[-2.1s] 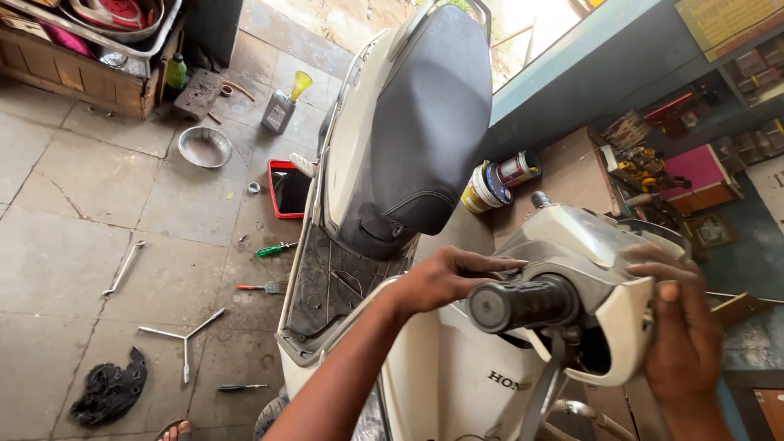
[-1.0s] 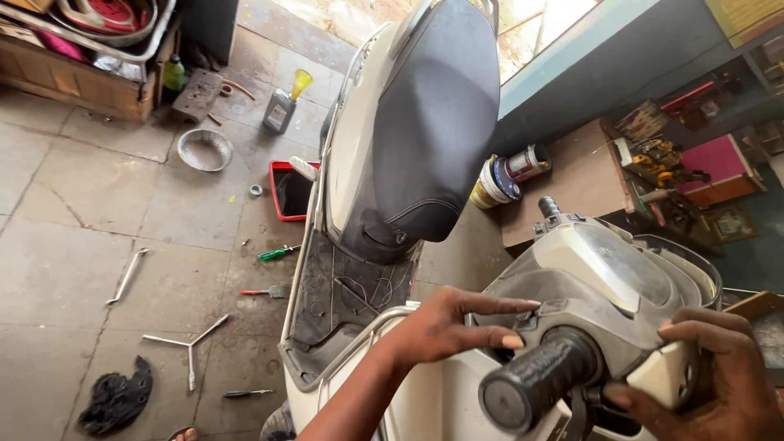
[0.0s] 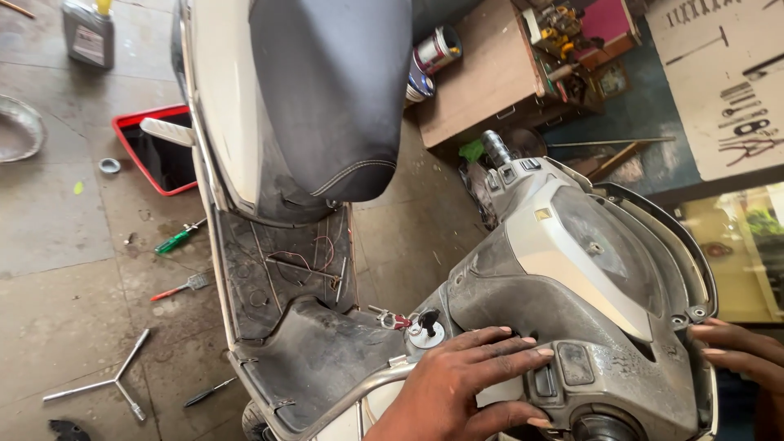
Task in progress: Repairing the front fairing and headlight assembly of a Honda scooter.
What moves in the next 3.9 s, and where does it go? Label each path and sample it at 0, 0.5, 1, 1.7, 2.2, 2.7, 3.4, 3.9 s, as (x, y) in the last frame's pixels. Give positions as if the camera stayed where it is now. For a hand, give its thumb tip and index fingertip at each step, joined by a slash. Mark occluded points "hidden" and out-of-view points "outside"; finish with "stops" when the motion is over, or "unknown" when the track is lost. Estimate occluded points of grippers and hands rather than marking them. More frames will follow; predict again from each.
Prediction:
white and black headlight fairing: (688, 294) (693, 295) (696, 296) (722, 287) outside (782, 420) (499, 319) (643, 383)
scooter handlebar with speedometer housing: (576, 263) (576, 248) (583, 262) (621, 255) (764, 316) (745, 349) (514, 230) (646, 270)
left hand: (536, 424)/(547, 353) (528, 410)/(538, 345) (536, 414)/(546, 352) outside/(552, 363) outside/(647, 413) outside (345, 211)/(301, 219) (569, 175)/(516, 171)

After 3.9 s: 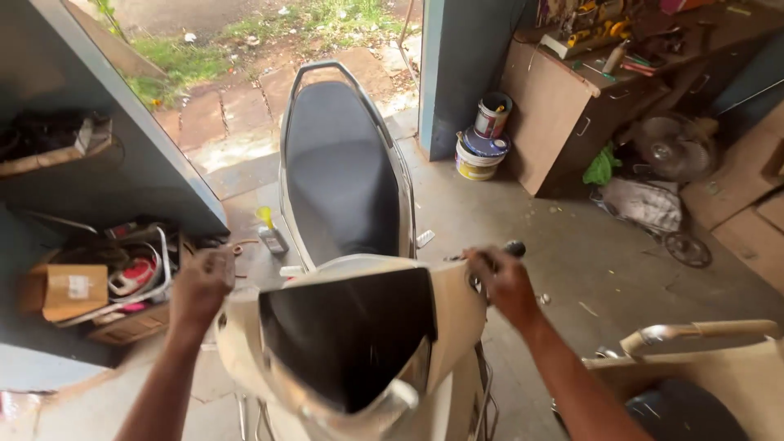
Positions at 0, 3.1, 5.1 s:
white and black headlight fairing: (353, 343) (367, 331) (320, 338)
scooter handlebar with speedometer housing: (353, 267) (369, 259) (332, 280)
left hand: (227, 251)/(230, 251) (312, 293)/(297, 290) (178, 274)/(192, 277)

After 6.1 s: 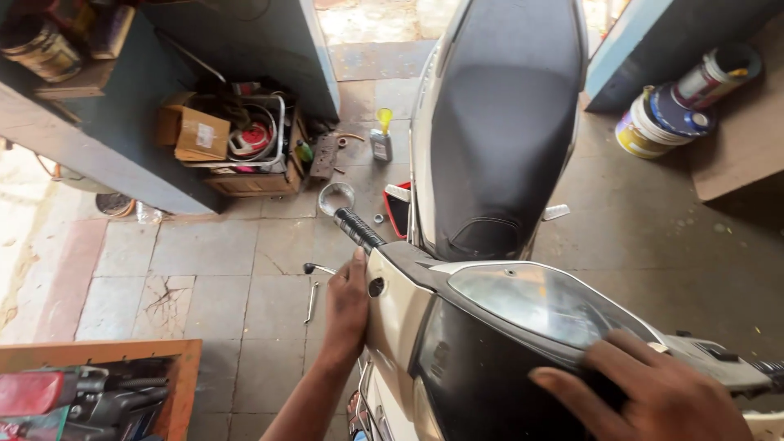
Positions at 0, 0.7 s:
white and black headlight fairing: (508, 380) (524, 403)
scooter handlebar with speedometer housing: (539, 306) (550, 285)
left hand: (356, 255)/(376, 275) (341, 278)/(368, 295)
right hand: (554, 392)/(558, 363) (649, 360)/(667, 361)

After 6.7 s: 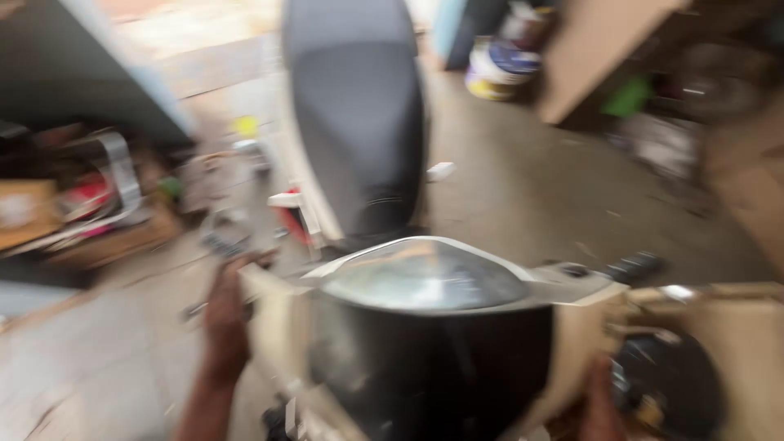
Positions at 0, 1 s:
white and black headlight fairing: (429, 367) (404, 341)
scooter handlebar with speedometer housing: (426, 276) (403, 275)
left hand: (249, 277)/(259, 256) (192, 286)/(223, 291)
right hand: (607, 367)/(586, 359) (551, 287)/(573, 238)

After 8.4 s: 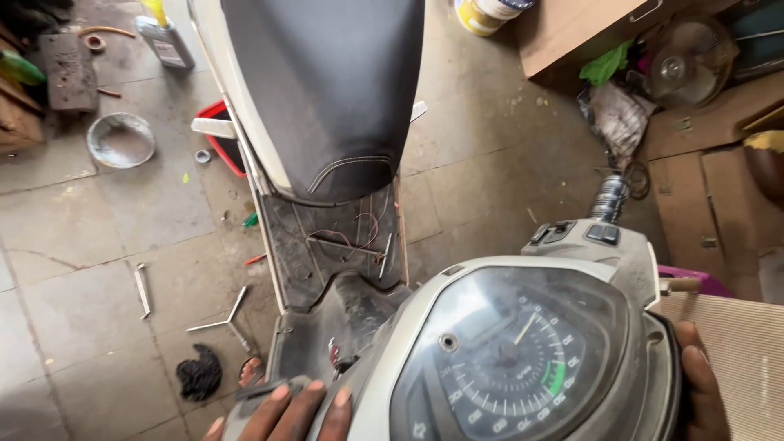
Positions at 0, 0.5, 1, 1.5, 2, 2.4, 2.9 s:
white and black headlight fairing: (662, 386) (636, 348) outside outside outside outside outside
scooter handlebar with speedometer housing: (514, 355) (507, 329) (509, 351) outside outside (588, 419) (584, 412)
left hand: (351, 439)/(342, 401) (372, 380)/(373, 350) outside/(328, 337) outside outside outside outside

